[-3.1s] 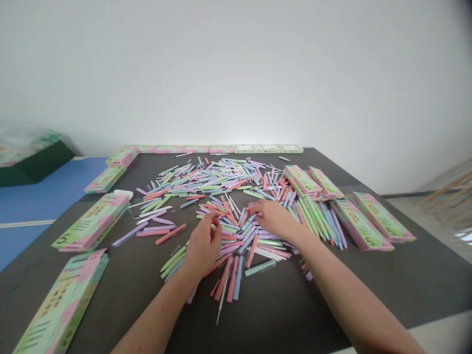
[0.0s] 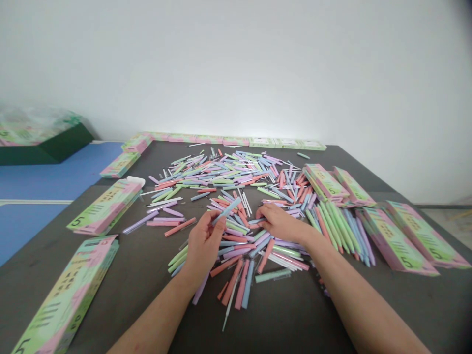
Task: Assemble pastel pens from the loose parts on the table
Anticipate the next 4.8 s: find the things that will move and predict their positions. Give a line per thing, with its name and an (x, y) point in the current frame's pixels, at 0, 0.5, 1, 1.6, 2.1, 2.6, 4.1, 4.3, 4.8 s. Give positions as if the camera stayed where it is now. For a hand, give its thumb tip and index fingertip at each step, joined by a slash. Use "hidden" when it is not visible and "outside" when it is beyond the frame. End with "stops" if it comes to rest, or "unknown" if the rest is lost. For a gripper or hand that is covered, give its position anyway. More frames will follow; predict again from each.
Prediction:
short light blue pen end piece: hidden (255, 211) (274, 195) (238, 210) (246, 206) hidden (275, 181) (274, 181) (284, 171)
right hand: (262, 222)/(258, 222) (261, 214)/(256, 217) (267, 203)/(266, 200) (237, 213)/(236, 210) (244, 209)/(242, 209) (271, 199)/(268, 198) (274, 190)/(272, 190) (273, 190)/(272, 191) (278, 178)/(273, 175)

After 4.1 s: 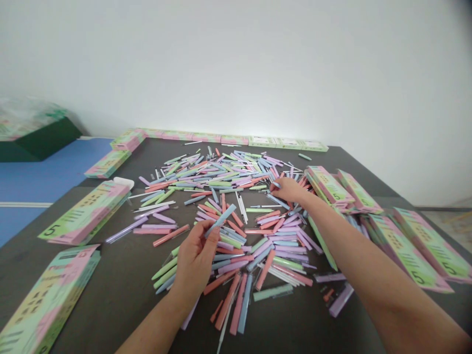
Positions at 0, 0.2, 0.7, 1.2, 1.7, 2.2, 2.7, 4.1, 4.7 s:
short light blue pen end piece: (275, 184) (275, 184) (285, 174) (284, 174) (286, 193) (274, 239) hidden (263, 246) (267, 244)
right hand: (274, 193)/(272, 193) (273, 194)/(272, 194) (279, 181)/(273, 177) (277, 182)/(273, 184) (274, 205)/(271, 203) (264, 244)/(257, 253) unknown

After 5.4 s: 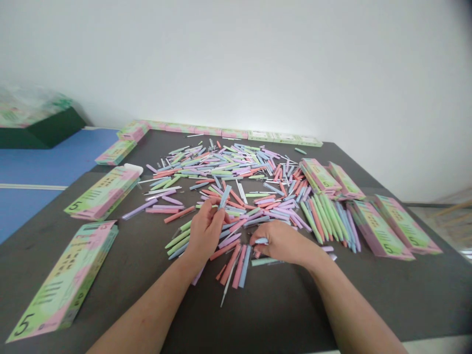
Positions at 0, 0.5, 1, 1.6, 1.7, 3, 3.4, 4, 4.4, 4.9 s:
light blue pen barrel: (224, 199) (226, 199) (226, 199) (228, 202) (233, 206) (228, 207) (232, 218) stops
short light blue pen end piece: (261, 241) (256, 242) (267, 234) (252, 243) (247, 242) (247, 227) (270, 218) (282, 210) (278, 210) (280, 218)
left hand: (224, 211)/(226, 207) (225, 212)/(227, 207) (225, 212)/(228, 207) (228, 215)/(231, 210) (232, 219)/(235, 215) (226, 216)/(229, 214) (246, 223)/(250, 221) (248, 224)/(246, 227) stops
right hand: (259, 250)/(253, 249) (254, 252)/(254, 244) (265, 239)/(262, 242) (245, 255)/(241, 244) (238, 250)/(237, 242) (243, 229)/(240, 227) (247, 224)/(245, 223) (265, 202)/(257, 205) (260, 208)/(251, 210) (264, 209)/(261, 208)

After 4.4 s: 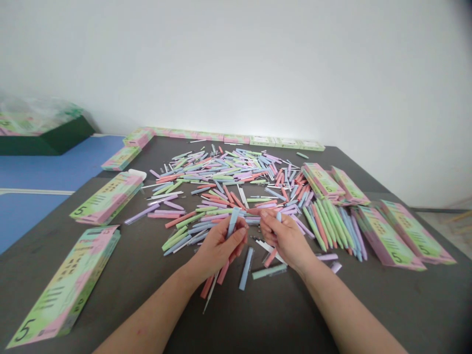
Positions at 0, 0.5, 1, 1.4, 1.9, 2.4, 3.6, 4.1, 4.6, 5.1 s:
light blue pen barrel: (232, 223) (233, 222) (233, 223) (233, 224) (233, 222) (235, 222) (239, 229) (238, 229) (233, 220) (222, 211)
short light blue pen end piece: (279, 216) (280, 224) (275, 230) (271, 231) (270, 232) (272, 226) (274, 226) (271, 228) (283, 219) (278, 221)
left hand: (247, 229)/(246, 231) (247, 231)/(246, 231) (247, 231)/(246, 232) (246, 232)/(247, 232) (246, 232)/(246, 230) (244, 229)/(246, 229) (243, 232)/(251, 223) (243, 231)/(250, 224) (237, 221)/(244, 220) (225, 212)/(231, 217)
right hand: (261, 214)/(252, 216) (265, 215)/(261, 214) (258, 224)/(255, 224) (255, 227)/(251, 228) (253, 227)/(244, 225) (255, 224)/(251, 222) (255, 221)/(250, 219) (255, 222)/(246, 219) (265, 214)/(258, 208) (269, 223)/(264, 226)

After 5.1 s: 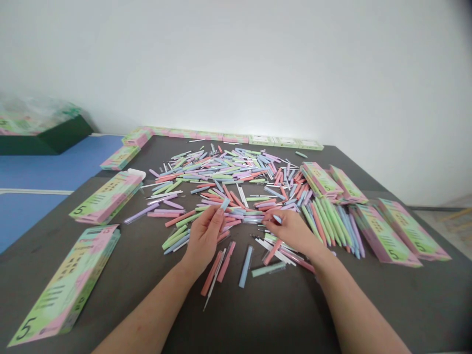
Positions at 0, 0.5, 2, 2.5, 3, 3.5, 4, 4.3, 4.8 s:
light blue pen barrel: (221, 209) (223, 210) (244, 227) (244, 226) (235, 219) (229, 213) stops
short light blue pen end piece: (277, 219) (265, 236) (302, 212) (279, 225) (291, 194) (268, 179) (263, 180) (261, 179) (257, 178)
white ink refill: hidden hidden (273, 208) (260, 214) (247, 205) (237, 201) stops
left hand: (225, 211)/(230, 216) (227, 211)/(232, 216) (243, 231)/(250, 227) (245, 231)/(252, 227) (237, 222)/(242, 224) (229, 216)/(233, 221) stops
right hand: (268, 221)/(264, 224) (264, 243)/(266, 243) (282, 203)/(284, 206) (262, 217)/(264, 200) (277, 190)/(270, 186) (264, 185)/(262, 183) (261, 184)/(260, 185) (259, 183)/(257, 181) (256, 183)/(255, 183)

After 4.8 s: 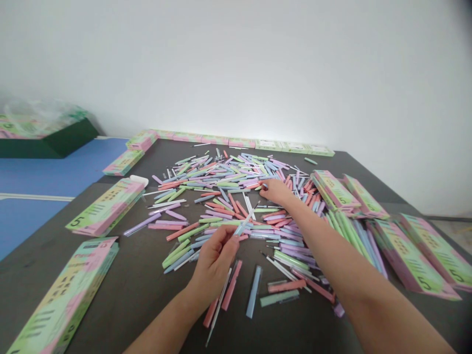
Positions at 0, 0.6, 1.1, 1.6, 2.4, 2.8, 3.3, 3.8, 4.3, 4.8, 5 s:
short light blue pen end piece: (265, 186) (265, 188) (270, 188) (271, 199) (276, 211) (291, 196) (257, 202) (256, 213) (276, 192) (283, 181) (280, 181)
white ink refill: (249, 216) (248, 216) (243, 215) (243, 216) (244, 215) (245, 216) (243, 213) stops
right hand: (264, 191)/(262, 191) (266, 192)/(261, 187) (264, 196)/(262, 194) (269, 204)/(265, 206) (275, 216)/(268, 218) (288, 202)/(281, 200) (248, 207)/(256, 203) (254, 216)/(252, 216) (272, 195)/(267, 194) (281, 188)/(278, 187) (277, 187)/(277, 187)

